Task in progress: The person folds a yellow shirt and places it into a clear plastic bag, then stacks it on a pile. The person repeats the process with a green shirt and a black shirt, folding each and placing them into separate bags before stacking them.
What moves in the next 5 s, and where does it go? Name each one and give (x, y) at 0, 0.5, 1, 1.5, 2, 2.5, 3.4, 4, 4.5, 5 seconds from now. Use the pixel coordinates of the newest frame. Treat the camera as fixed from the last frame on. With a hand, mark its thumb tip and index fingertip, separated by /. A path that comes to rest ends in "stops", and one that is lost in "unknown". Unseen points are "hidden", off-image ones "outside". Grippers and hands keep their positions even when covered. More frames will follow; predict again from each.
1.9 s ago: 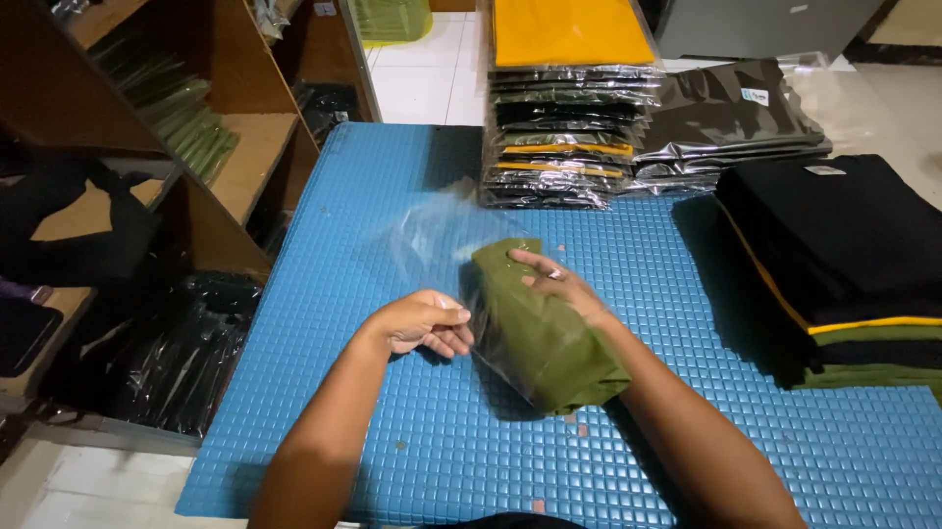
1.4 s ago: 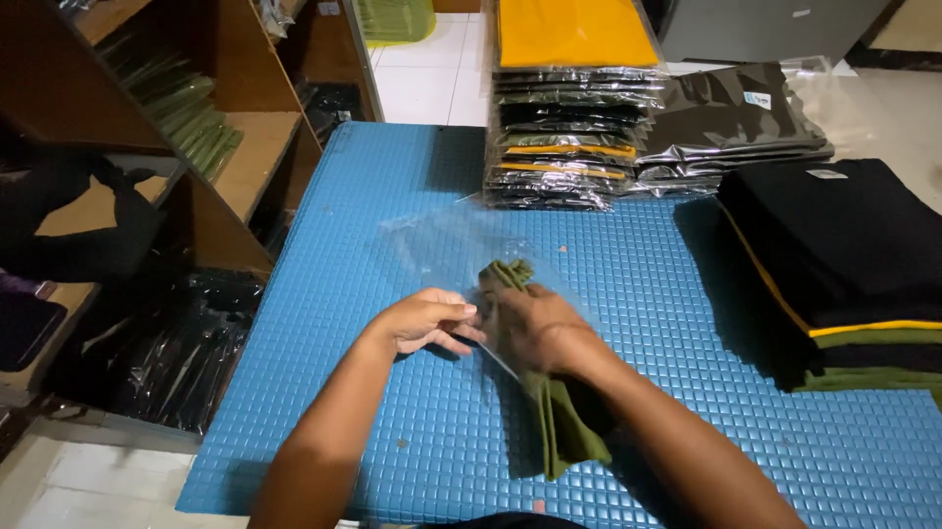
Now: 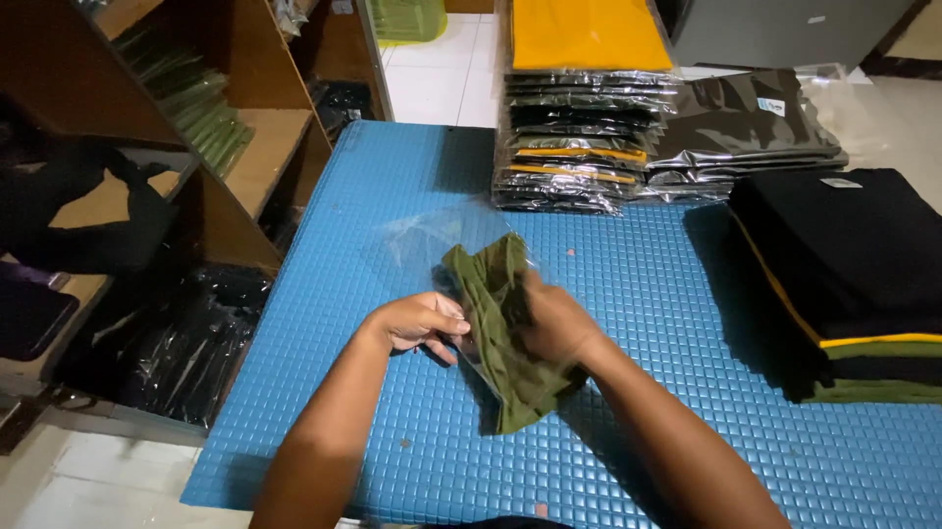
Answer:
olive green shirt: (508, 332) (506, 339) (486, 320) (486, 317) (474, 299) (474, 304) (553, 335) (565, 327) stops
clear plastic bag: (483, 301) (488, 311) (479, 302) (476, 302) (471, 293) (471, 298) (556, 341) (561, 330) stops
left hand: (473, 328)/(461, 336) (460, 313)/(453, 318) (448, 310)/(439, 320) (436, 304)/(424, 316) (435, 301)/(424, 311) (435, 304)/(428, 313) (502, 338)/(491, 344) (492, 299)/(491, 316) (492, 307)/(489, 313) (487, 306)/(487, 318)
right hand: (517, 336)/(527, 288) (530, 345)/(522, 306) (527, 322)/(510, 297) (532, 364)/(509, 314) (506, 317)/(517, 285) (524, 375)/(507, 313) (601, 375)/(620, 367) (537, 356)/(504, 328) (512, 317)/(528, 271) (506, 315)/(489, 280)

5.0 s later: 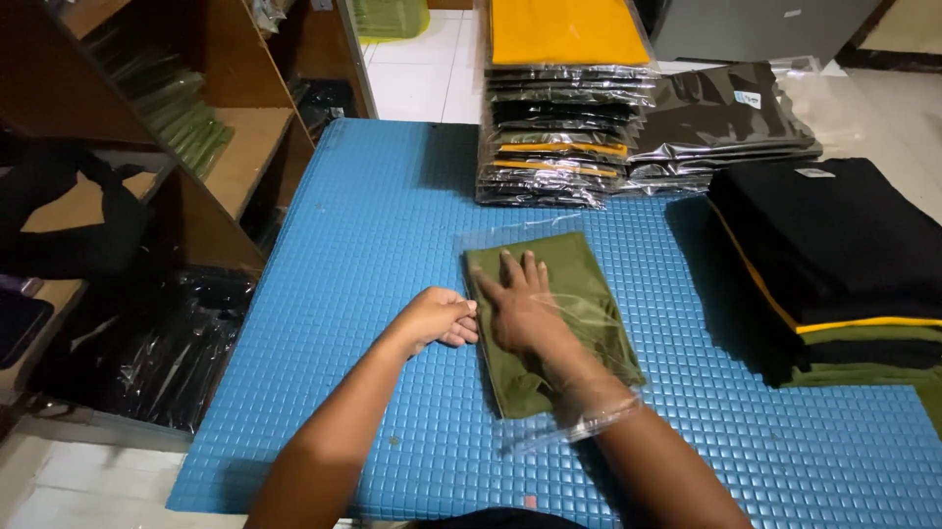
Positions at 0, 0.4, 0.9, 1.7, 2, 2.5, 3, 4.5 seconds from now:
olive green shirt: (552, 320) (548, 320) (545, 320) (538, 307) (538, 306) (528, 302) (528, 301) (539, 301)
clear plastic bag: (551, 326) (547, 326) (545, 327) (538, 317) (539, 317) (529, 313) (529, 312) (538, 320)
left hand: (474, 304)/(475, 315) (473, 308)/(472, 317) (476, 316)/(477, 319) (462, 305)/(449, 296) (513, 481)/(512, 478) (532, 478)/(492, 407) (533, 458)/(482, 387) (544, 472)/(509, 401)
right hand: (493, 312)/(475, 278) (481, 312)/(477, 268) (503, 339)/(522, 277) (518, 399)/(511, 315) (535, 386)/(509, 319) (512, 378)/(499, 314) (507, 375)/(497, 315) (518, 373)/(499, 318)

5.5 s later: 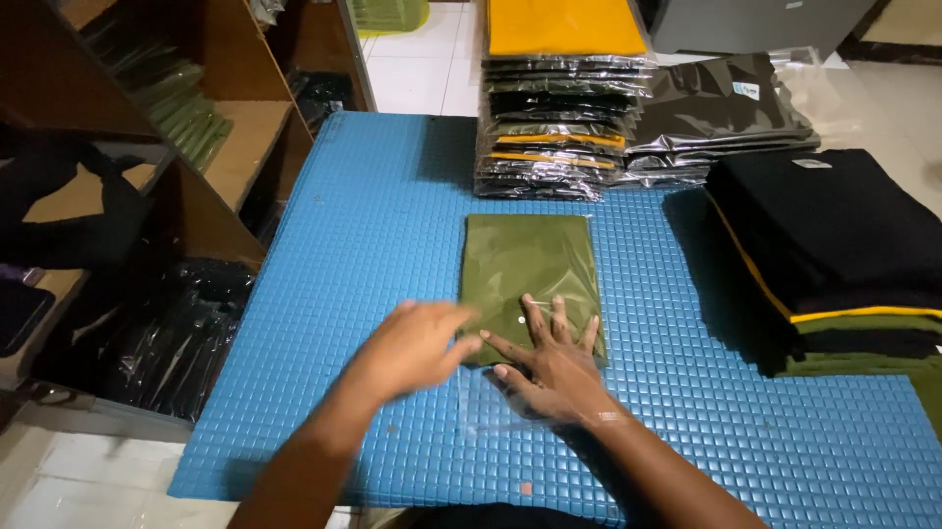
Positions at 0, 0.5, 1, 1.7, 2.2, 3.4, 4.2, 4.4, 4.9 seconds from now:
olive green shirt: (530, 288) (533, 291) (534, 293) (534, 290) (532, 290) (521, 318) (532, 318) stops
clear plastic bag: (530, 312) (533, 313) (533, 313) (533, 312) (531, 312) (555, 324) stops
left hand: (477, 345)/(477, 319) (565, 248)/(566, 209) (574, 266)/(574, 229) (541, 247)/(530, 209) (523, 255)/(503, 215) (501, 284)/(503, 250) (495, 298)/(472, 262) (511, 312)/(498, 264) (521, 323)/(501, 264)
right hand: (496, 369)/(485, 337) (490, 390)/(491, 336) (490, 394)/(490, 337) (489, 395)/(490, 337) (492, 412)/(500, 342) (479, 345)/(518, 265) (580, 396)/(589, 275) (529, 323)/(547, 266) (547, 304)/(576, 250)

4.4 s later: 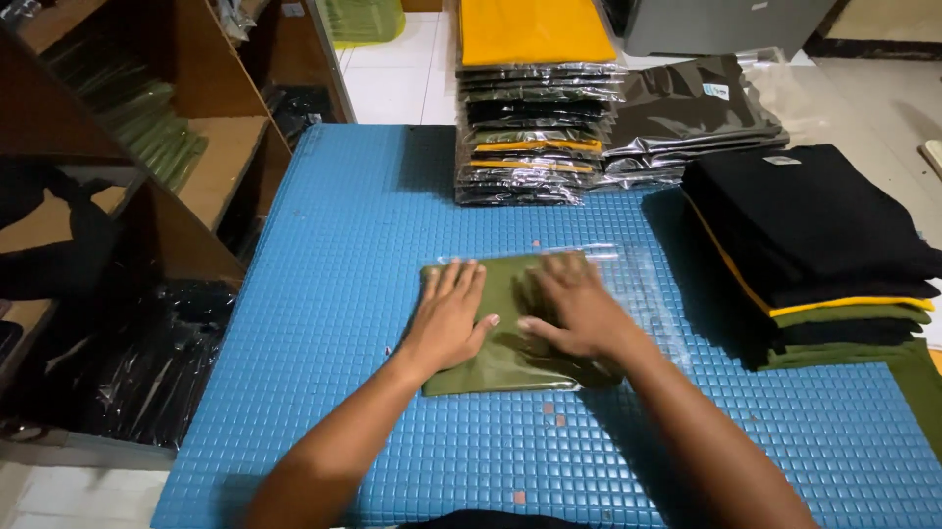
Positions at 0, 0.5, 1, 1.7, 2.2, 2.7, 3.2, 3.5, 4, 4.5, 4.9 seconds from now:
olive green shirt: (515, 323) (518, 322) (511, 319) (510, 319) (510, 319) (511, 336) (513, 359) (514, 366) (514, 367) (519, 359) (518, 358)
clear plastic bag: (545, 320) (542, 321) (541, 317) (537, 318) (532, 316) (528, 327) (523, 344) (517, 350) (517, 352) (521, 341) (519, 337)
left hand: (497, 318)/(481, 271) (507, 330)/(485, 271) (521, 382)/(484, 282) (500, 394)/(465, 284) (496, 339)/(443, 270) (472, 319)/(429, 333) (457, 323)/(441, 316) (451, 344)/(439, 350) (452, 329)/(453, 338) (457, 327)/(472, 307) (454, 312)/(469, 297)
right hand: (515, 329)/(530, 271) (533, 308)/(559, 253) (513, 367)/(532, 289) (514, 341)/(554, 274) (526, 300)/(554, 250) (568, 284)/(583, 246) (568, 338)/(610, 350) (568, 344)/(603, 328) (569, 332)/(574, 340) (569, 332)/(561, 330) (584, 319)/(567, 333)

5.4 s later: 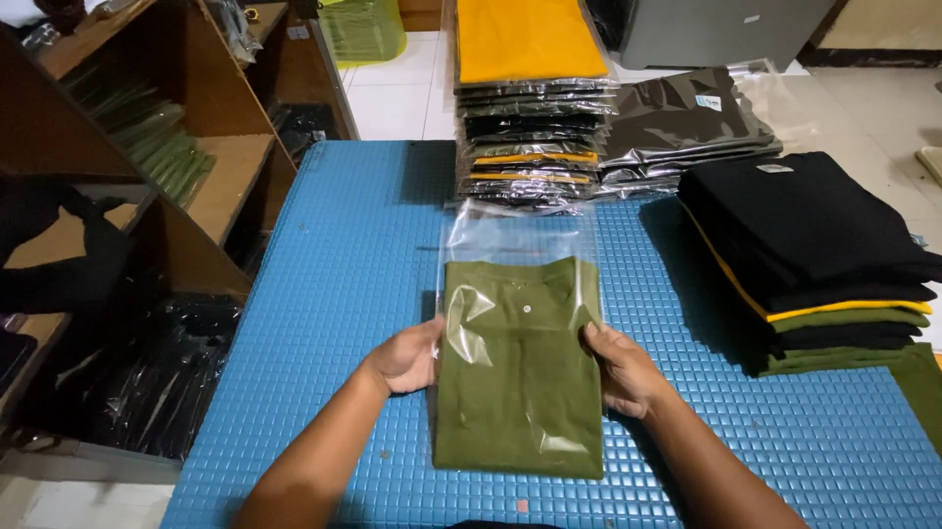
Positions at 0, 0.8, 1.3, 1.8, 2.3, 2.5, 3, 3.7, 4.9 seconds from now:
olive green shirt: (520, 364) (531, 340) (530, 61) (524, 36) (519, 18) (519, 11) (523, 11) (522, 42) (522, 42)
clear plastic bag: (520, 344) (531, 316) (530, 45) (521, 22) (518, 8) (517, 2) (522, 2) (519, 41) (519, 41)
left hand: (442, 319)/(470, 330) (452, 304)/(472, 292) (452, 51)/(452, 54) (442, 58)/(426, 49) (442, 38)/(436, 16) (440, 34)/(439, 15) (447, 46)/(446, 36) (440, 155)/(424, 142) outside
right hand: (582, 321)/(562, 321) (603, 295)/(586, 279) (626, 6)/(619, 40) (599, 47)/(617, 26) (600, 41)/(602, 34) (599, 26)/(600, 27) (598, 43)/(600, 40) (616, 107)/(619, 93) (388, 429)/(366, 381)

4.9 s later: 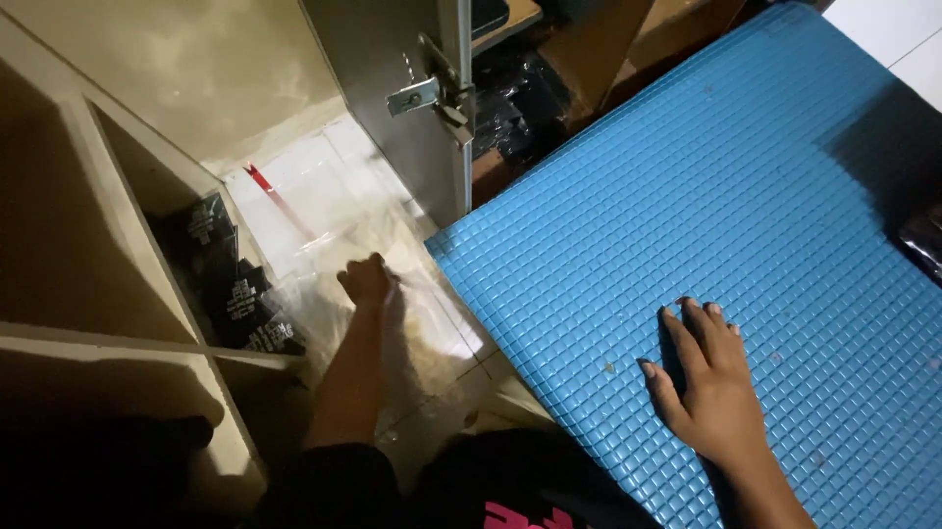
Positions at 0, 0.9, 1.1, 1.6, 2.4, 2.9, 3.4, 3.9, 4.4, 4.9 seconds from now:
clear plastic bag: (375, 316) (355, 316) (352, 314) (437, 335) (762, 304) (791, 271) (834, 286) (836, 286) (900, 458) (867, 469)
left hand: (394, 275)/(380, 269) (375, 277)/(386, 270) (386, 274)/(388, 276) (423, 310)/(428, 330) (822, 363)/(840, 319) (802, 372)/(806, 369) (830, 351)/(822, 352) (903, 377)/(893, 378) outside (909, 454)/(884, 425)
right hand: (649, 370)/(668, 312) (641, 371)/(656, 314) (643, 374)/(660, 317) (672, 389)/(694, 331) (881, 412)/(886, 362) (895, 371)/(905, 357) outside (835, 384)/(827, 373) (808, 372)/(866, 326) (808, 384)/(907, 333)

